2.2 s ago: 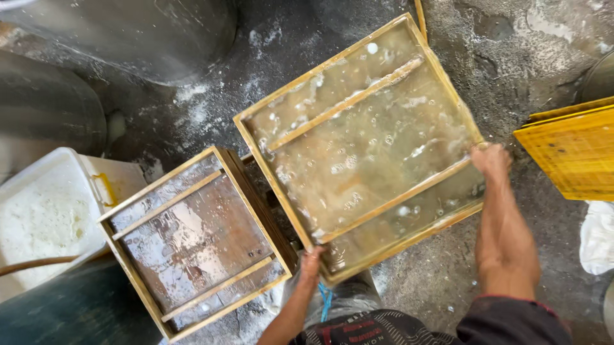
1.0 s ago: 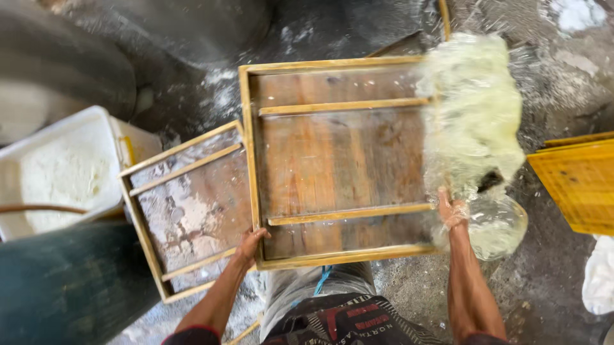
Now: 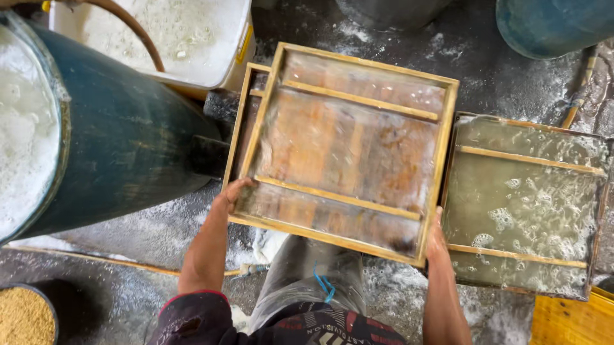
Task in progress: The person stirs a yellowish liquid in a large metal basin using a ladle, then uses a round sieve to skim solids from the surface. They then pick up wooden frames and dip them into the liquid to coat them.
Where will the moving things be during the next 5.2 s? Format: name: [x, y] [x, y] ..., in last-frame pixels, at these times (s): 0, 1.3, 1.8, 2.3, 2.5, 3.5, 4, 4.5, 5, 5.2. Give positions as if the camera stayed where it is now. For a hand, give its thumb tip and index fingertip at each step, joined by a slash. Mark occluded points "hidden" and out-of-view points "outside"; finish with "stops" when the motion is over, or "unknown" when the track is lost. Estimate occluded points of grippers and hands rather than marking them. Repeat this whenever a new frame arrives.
light wooden tray frame: [343, 153] [310, 163] [304, 160] [301, 153] [293, 150] stops
dark-edged wooden tray frame: [528, 206] [528, 206] [528, 206] [528, 206] [528, 206] [469, 206] [460, 206] [448, 209] [468, 210] [468, 205]
left hand: [252, 182]/[255, 183] [218, 204]/[221, 208] [216, 207]/[217, 210] [289, 191]/[291, 176] [388, 201]/[388, 185] [416, 211]/[409, 205] [404, 197]/[398, 196] [410, 207]/[389, 195] [423, 207]/[393, 191] [407, 203]/[384, 192]
right hand: [440, 208]/[415, 213] [369, 238]/[368, 237] [365, 241]/[367, 241] [358, 241]/[359, 240] [395, 238]/[391, 236] [564, 223]/[566, 231] [539, 233]/[539, 242] [513, 226]/[501, 240] [541, 206]/[518, 213] [548, 203]/[524, 209]

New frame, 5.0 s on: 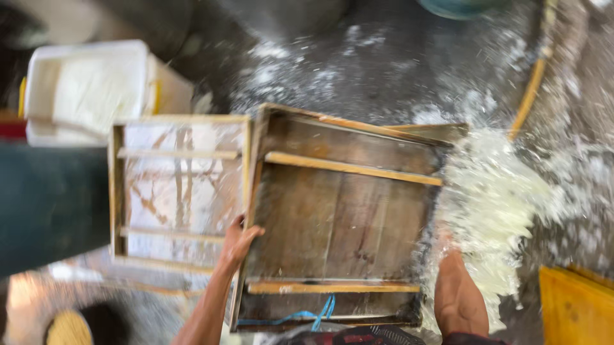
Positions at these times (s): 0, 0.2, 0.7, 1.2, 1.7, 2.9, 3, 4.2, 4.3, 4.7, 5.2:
dark-edged wooden tray frame: [341, 220] [336, 217] [257, 207] [178, 189] [171, 187] [152, 187] stops
reddish wooden tray frame: [432, 133] [432, 133] [432, 133] [432, 133] [432, 133] [372, 192] [373, 191] [341, 212] [339, 213] [343, 215] [278, 201]
left hand: [261, 230]/[245, 216] [256, 225]/[249, 215] [202, 200]/[209, 194] [133, 184]/[108, 180] [115, 189]/[118, 191] [308, 220]/[310, 221] [308, 223]/[309, 224] [256, 252]/[247, 240] [256, 254]/[245, 241] [265, 253]/[251, 234] [200, 211]/[204, 205]
right hand: [434, 202]/[421, 212] [427, 201]/[414, 209] [351, 199]/[346, 201] [269, 176]/[269, 176] [273, 168]/[274, 170] [459, 217]/[470, 229] [462, 216]/[472, 229] [422, 214]/[423, 222] [423, 210]/[424, 219] [429, 196]/[426, 201] [402, 188]/[397, 188]

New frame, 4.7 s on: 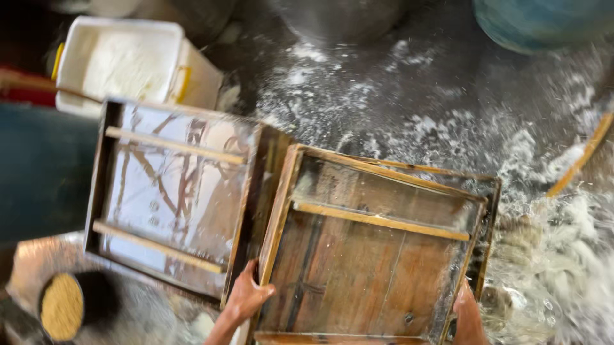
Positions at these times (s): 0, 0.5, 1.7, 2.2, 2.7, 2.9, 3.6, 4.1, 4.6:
reddish wooden tray frame: [365, 264] [312, 225] [185, 189] [153, 185] [146, 174] stops
dark stained wooden tray frame: [485, 220] [485, 220] [485, 220] [485, 220] [485, 220] [485, 220] [387, 228] [365, 237] [328, 246]
left hand: [272, 286]/[260, 259] [211, 222]/[216, 214] [100, 179]/[112, 180] [83, 169]/[66, 158] [279, 237]/[283, 220] [297, 226]/[297, 226] [308, 198]/[316, 205] [283, 208]/[293, 213] [275, 254]/[256, 233]
right hand: [461, 253]/[454, 255] [437, 247]/[428, 241] [263, 194]/[276, 199] [241, 191]/[257, 200] [333, 267]/[327, 270] [408, 308]/[404, 310] [459, 301]/[481, 310] [442, 300]/[454, 305] [415, 251]/[419, 255]

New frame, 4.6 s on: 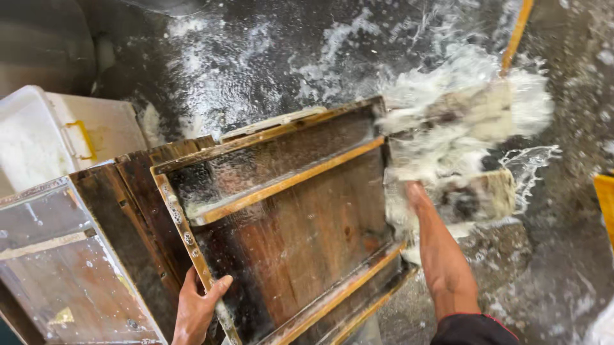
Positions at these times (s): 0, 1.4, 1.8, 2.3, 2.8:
dark stained wooden tray frame: [293, 230] [239, 193] [222, 179] [202, 202] [199, 212]
left hand: [227, 279]/[205, 264] [123, 188]/[104, 184] [108, 184]/[98, 178] [140, 277]/[153, 269] [150, 275]/[155, 271]
right hand: [393, 180]/[402, 178] [359, 128]/[387, 110] [312, 111]/[330, 104] [291, 177]/[325, 151] [347, 252]/[350, 242]

